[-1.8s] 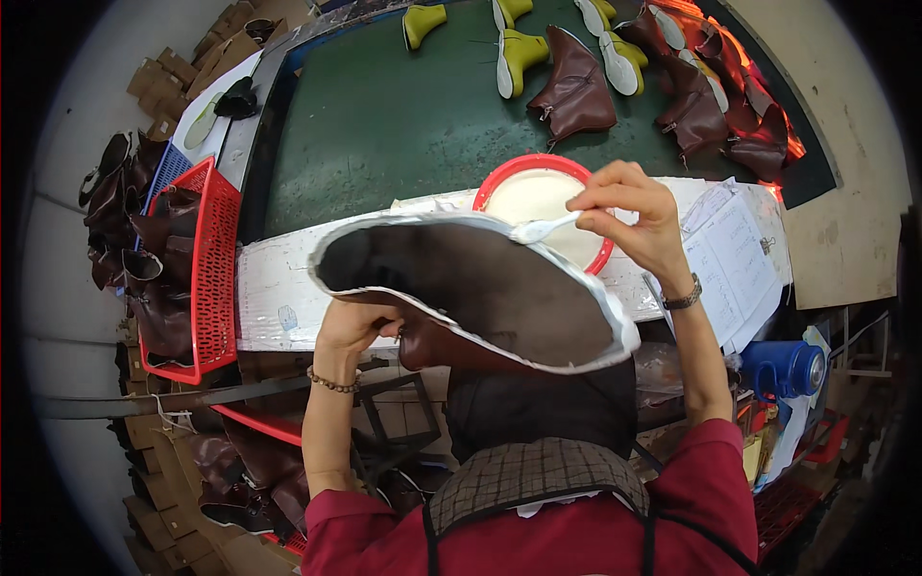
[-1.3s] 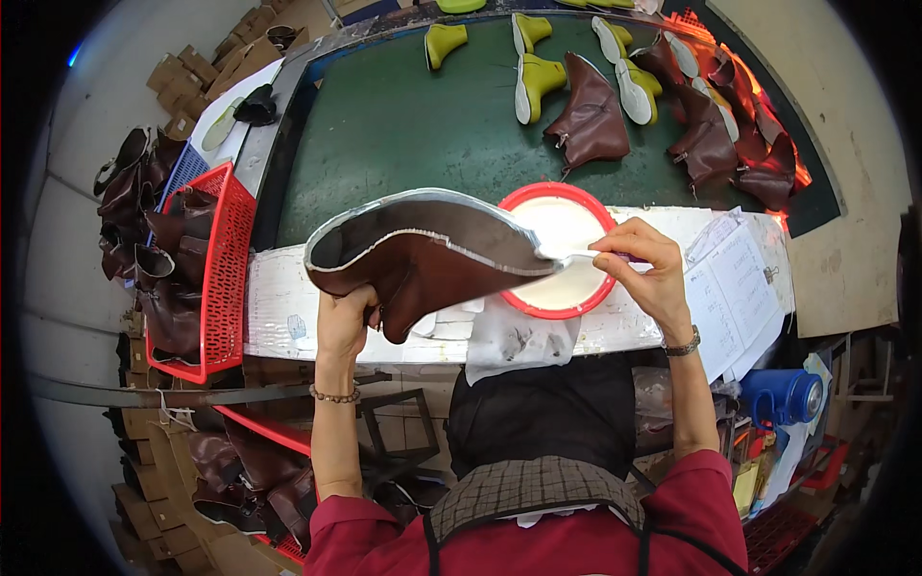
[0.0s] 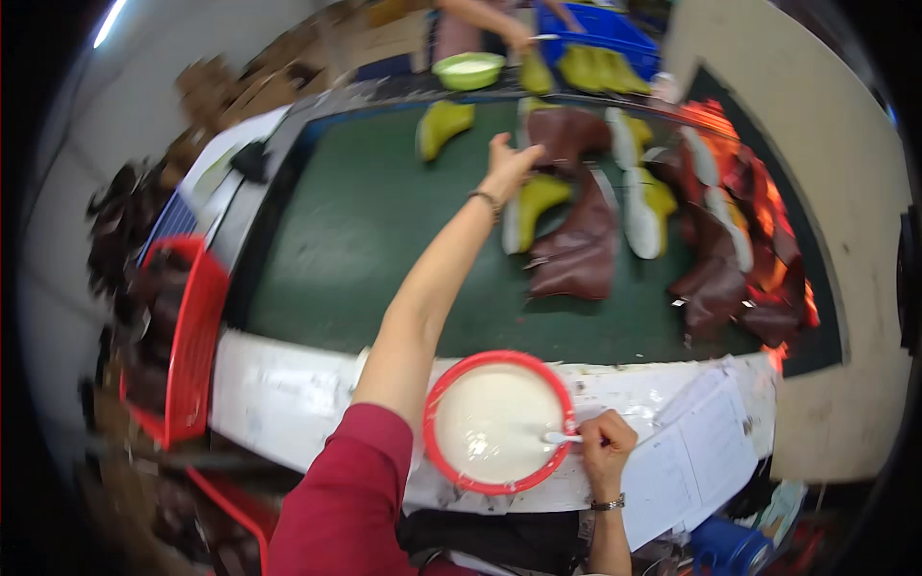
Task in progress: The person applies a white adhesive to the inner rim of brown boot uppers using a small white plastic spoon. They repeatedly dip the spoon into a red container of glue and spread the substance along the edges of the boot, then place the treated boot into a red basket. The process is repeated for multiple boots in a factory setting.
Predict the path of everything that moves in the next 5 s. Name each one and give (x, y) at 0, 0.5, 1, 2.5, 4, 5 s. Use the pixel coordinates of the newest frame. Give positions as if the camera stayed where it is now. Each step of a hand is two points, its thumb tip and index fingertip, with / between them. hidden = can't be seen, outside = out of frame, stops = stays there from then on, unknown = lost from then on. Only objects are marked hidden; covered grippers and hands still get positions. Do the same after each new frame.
small white glue brush: (568, 438) (591, 409) (612, 398) (531, 444) (568, 430) (508, 476)
brown boot upper: (566, 137) (591, 162) stops
brown boot upper: hidden (144, 354) (142, 333) (355, 490) (341, 400) (393, 426)
left hand: (540, 148)/(508, 133) (173, 271)/(162, 269) (124, 353)/(120, 365) (334, 436)/(347, 412) (344, 432)/(307, 386) (397, 459)/(331, 415)
right hand: (588, 423)/(588, 431) (611, 398)/(610, 423) (613, 387)/(614, 411) (547, 456)/(550, 441) (586, 447)/(591, 442) (527, 486)/(535, 476)

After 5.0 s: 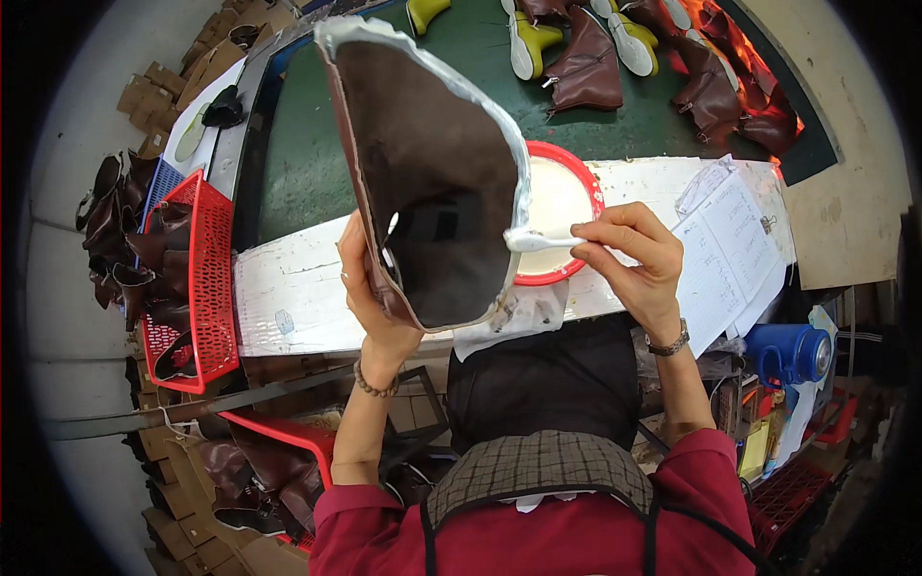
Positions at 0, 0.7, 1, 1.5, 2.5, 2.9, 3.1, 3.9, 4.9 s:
small white glue brush: (555, 242) (548, 260) (594, 224) (554, 197) (548, 204) (544, 202) (619, 163) (640, 176) (633, 175)
brown boot upper: (428, 187) (435, 150) (389, 189) (420, 265) (518, 306) (512, 300) (435, 197) (504, 88) (504, 88)
left hand: (438, 272)/(361, 224) (429, 209)/(390, 182) (383, 289)/(334, 232) (353, 321)/(348, 266) (464, 337)/(491, 289) (446, 361)/(484, 309) (389, 278)/(401, 208) (264, 283)/(238, 265) (298, 369)/(282, 363)
right hand: (577, 252)/(581, 230) (572, 272)/(571, 254) (617, 224)/(616, 218) (592, 207)/(590, 192) (590, 201)/(585, 184) (575, 197)/(570, 179) (633, 184)/(628, 175) (647, 194)/(640, 192) (641, 196)/(633, 189)

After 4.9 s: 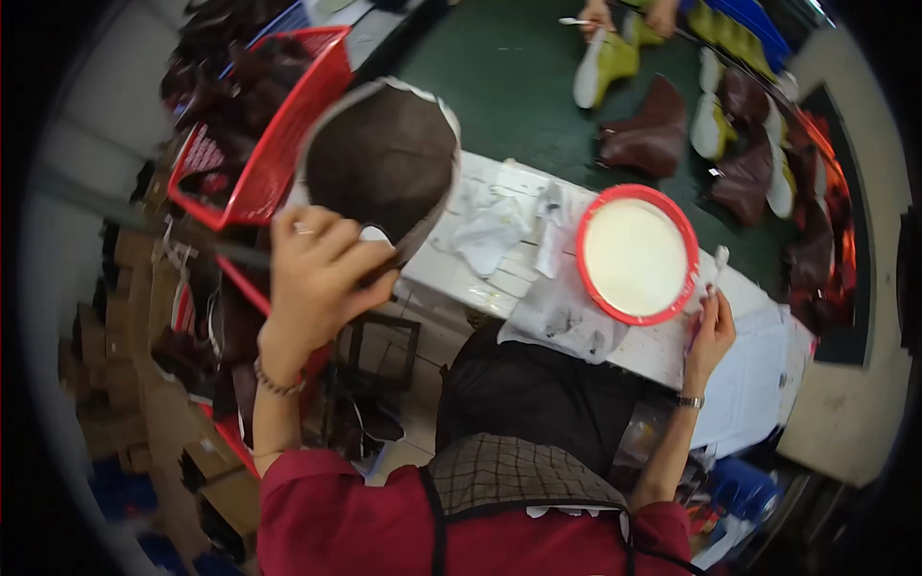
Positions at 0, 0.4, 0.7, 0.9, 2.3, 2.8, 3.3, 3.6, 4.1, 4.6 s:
small white glue brush: (716, 275) (678, 295) (672, 295) (678, 304) (673, 290) (686, 290) (653, 270) (697, 243) (640, 305) (683, 287)
brown boot upper: (380, 170) (486, 187) (445, 193) (442, 193) (480, 175) (467, 161) (620, 211) (641, 228) (665, 182) (577, 171)
left hand: (363, 263)/(356, 248) (458, 235)/(459, 171) (435, 183)/(433, 163) (411, 178)/(416, 166) (450, 192)/(434, 140) (433, 222)/(406, 171) (533, 265)/(513, 230) (549, 272)/(532, 229) (588, 224)/(567, 173) (462, 203)/(462, 151)
right hand: (713, 296)/(709, 286) (691, 312)/(695, 307) (686, 315)/(690, 308) (691, 322)/(694, 312) (689, 303)/(693, 300) (693, 309)/(696, 304) (669, 295)/(673, 283) (703, 272)/(710, 261) (661, 325)/(674, 309) (696, 304)/(699, 301)

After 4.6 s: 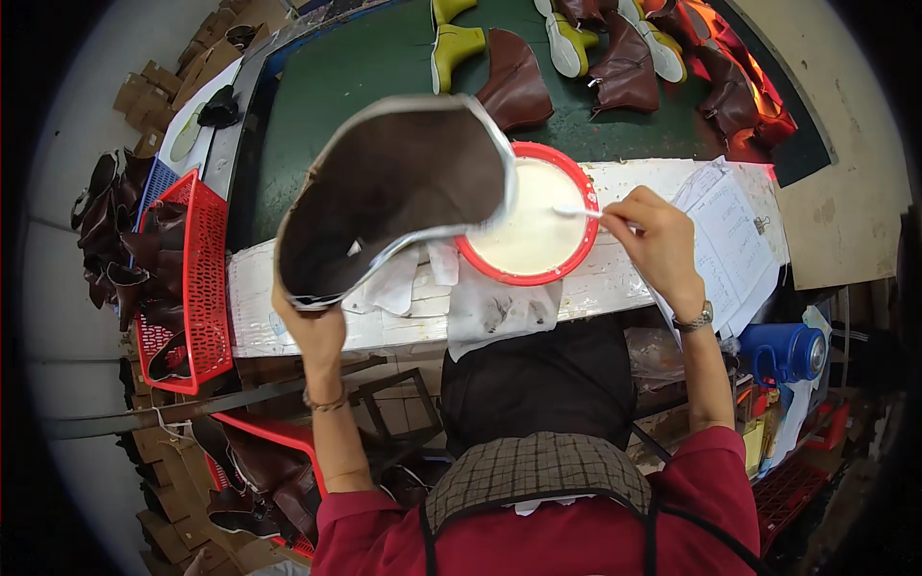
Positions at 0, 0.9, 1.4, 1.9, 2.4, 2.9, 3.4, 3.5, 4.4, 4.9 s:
small white glue brush: (583, 213) (571, 223) (514, 205) (431, 200) (623, 154) (625, 167) (628, 149) (628, 148) (632, 149) (616, 148)
brown boot upper: (392, 194) (412, 262) (475, 310) (501, 302) (413, 40) (487, 11) (510, 0) stops
brown boot upper: hidden hidden hidden hidden hidden hidden (130, 299) (130, 299) (156, 320) (152, 343)
left hand: (339, 274)/(310, 235) (338, 313)/(334, 304) (387, 324)/(382, 304) (408, 331)/(422, 309) (402, 82)/(398, 81) (476, 16)/(445, 9) (184, 213)/(189, 211) (186, 273)/(183, 274) (169, 322)/(151, 355) (166, 331)/(157, 331)
right hand: (607, 220)/(609, 215) (598, 222)/(598, 209) (545, 194)/(544, 182) (481, 176)/(475, 159) (627, 172)/(618, 171) (624, 184)/(619, 182) (633, 169)/(624, 167) (631, 166)/(623, 165) (633, 166)/(623, 162) (621, 167)/(613, 164)

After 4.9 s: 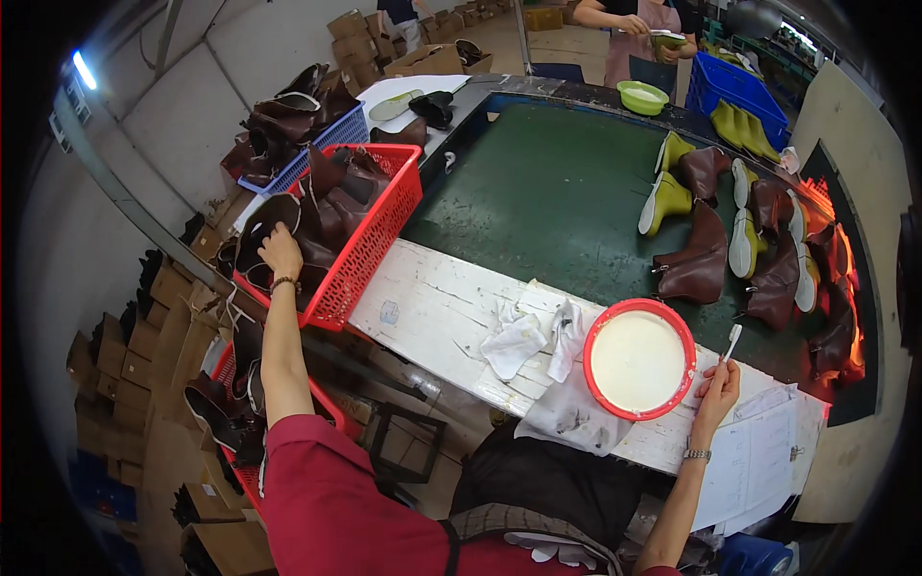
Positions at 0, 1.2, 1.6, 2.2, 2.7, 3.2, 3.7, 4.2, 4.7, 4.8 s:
small white glue brush: (729, 347) (693, 384) (677, 398) (633, 387) (634, 383) (680, 389) (685, 392) (667, 345) (679, 352) (668, 373)
brown boot upper: (271, 230) (416, 288) (490, 337) (524, 419) (565, 360) (522, 308) (509, 295) (573, 335) (559, 323) (556, 299)
left hand: (292, 234)/(284, 227) (382, 250)/(385, 233) (499, 343)/(498, 274) (551, 396)/(569, 380) (565, 324)/(574, 317) (497, 370)/(504, 284) (486, 359)/(485, 294) (508, 416)/(524, 326) (514, 425)/(522, 330) (532, 403)/(523, 317)
right hand: (724, 364)/(720, 359) (705, 398)/(709, 393) (687, 413)/(692, 409) (656, 390)/(662, 378) (649, 393)/(656, 382) (689, 400)/(695, 396) (697, 405)/(700, 400) (679, 367)/(685, 354) (690, 364)/(699, 349) (677, 385)/(687, 370)

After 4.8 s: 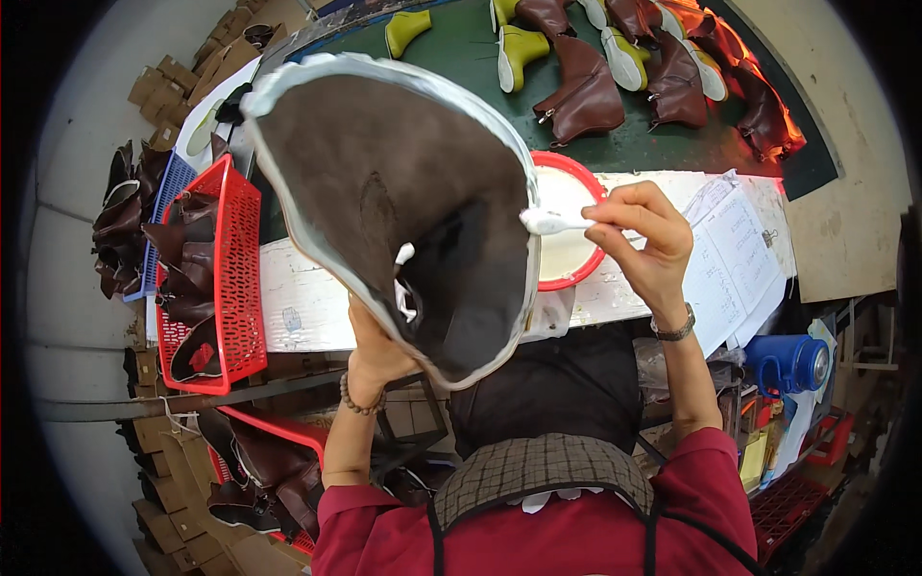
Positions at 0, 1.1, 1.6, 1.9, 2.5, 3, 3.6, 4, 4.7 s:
small white glue brush: (568, 223) (594, 227) (548, 221) (517, 218) (516, 222) (562, 248) (445, 208) (658, 167) (662, 188)
brown boot upper: (403, 216) (391, 214) (439, 300) (481, 325) (485, 344) (413, 312) (504, 328) (397, 155) (470, 127)
left hand: (449, 332)/(375, 258) (372, 321)/(360, 250) (342, 341)/(372, 276) (375, 339)/(407, 271) (391, 345)/(430, 273) (327, 325)/(360, 247) (375, 323)/(440, 279) (365, 200)/(383, 161) (462, 167)/(417, 128)
right hand: (586, 231)/(589, 210) (615, 230)/(620, 222) (579, 226)/(575, 213) (558, 214)/(553, 203) (541, 214)/(533, 196) (583, 246)/(581, 232) (485, 197)/(480, 183) (661, 182)/(651, 180) (662, 189)/(658, 198)

